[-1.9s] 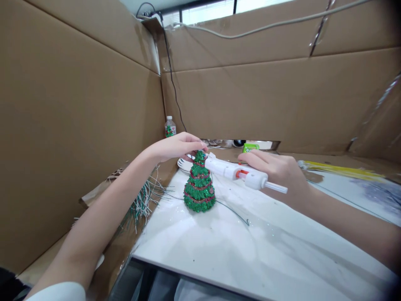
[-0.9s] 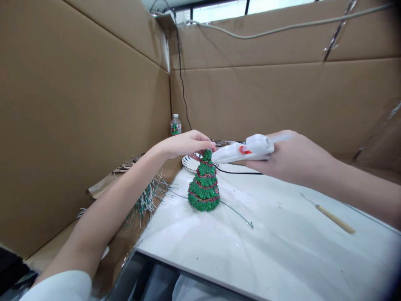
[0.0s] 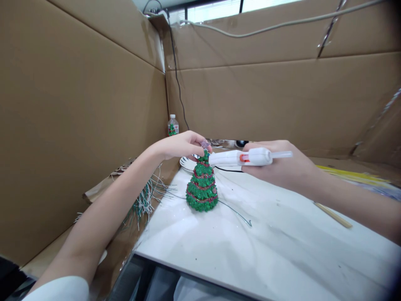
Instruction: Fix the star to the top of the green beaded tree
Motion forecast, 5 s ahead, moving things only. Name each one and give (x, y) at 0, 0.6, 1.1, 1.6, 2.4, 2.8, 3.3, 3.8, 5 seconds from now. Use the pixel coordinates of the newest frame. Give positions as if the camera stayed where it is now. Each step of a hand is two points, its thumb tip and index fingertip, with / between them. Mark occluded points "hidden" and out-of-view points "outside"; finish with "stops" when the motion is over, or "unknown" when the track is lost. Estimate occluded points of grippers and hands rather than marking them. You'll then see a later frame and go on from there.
green beaded tree with star topper: (202, 186) (202, 186) (203, 186) (202, 186) (203, 186) (203, 186) (203, 186) (206, 185) (216, 188)
white hot glue gun: (244, 158) (247, 166) (247, 166) (247, 167) (248, 173) (249, 177) (256, 169) (281, 182) (261, 189)
left hand: (207, 156)/(213, 155) (208, 155)/(214, 155) (207, 155)/(214, 155) (207, 155)/(214, 155) (208, 156)/(213, 156) (208, 155)/(213, 155) (208, 156)/(214, 155) (209, 159)/(213, 155) (218, 146)/(218, 150)
right hand: (247, 164)/(253, 166) (248, 162)/(256, 167) (250, 163)/(253, 166) (247, 167)/(251, 165) (256, 162)/(253, 165) (254, 163)/(254, 169) (253, 168)/(262, 171) (285, 185)/(281, 182) unknown

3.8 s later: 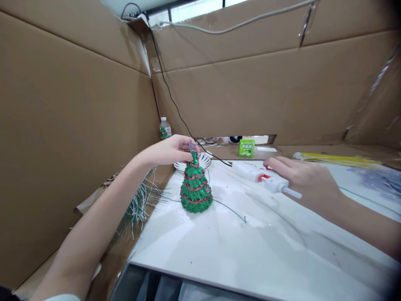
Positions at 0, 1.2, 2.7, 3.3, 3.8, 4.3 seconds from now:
green beaded tree with star topper: (196, 186) (205, 189) (218, 206) stops
white hot glue gun: (263, 177) (245, 186) stops
left hand: (196, 160)/(201, 156) (203, 146)/(204, 150) (224, 155)/(227, 154) stops

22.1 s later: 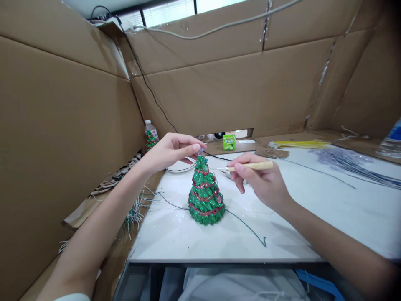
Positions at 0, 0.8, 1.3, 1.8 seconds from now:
green beaded tree with star topper: (206, 194) (202, 193) (200, 195) (198, 196)
wooden-handled awl: (248, 167) (267, 171) (291, 187) (289, 188)
right hand: (236, 165)/(231, 170) (261, 173)/(254, 170) (297, 182)/(290, 187) (272, 169)/(255, 169)

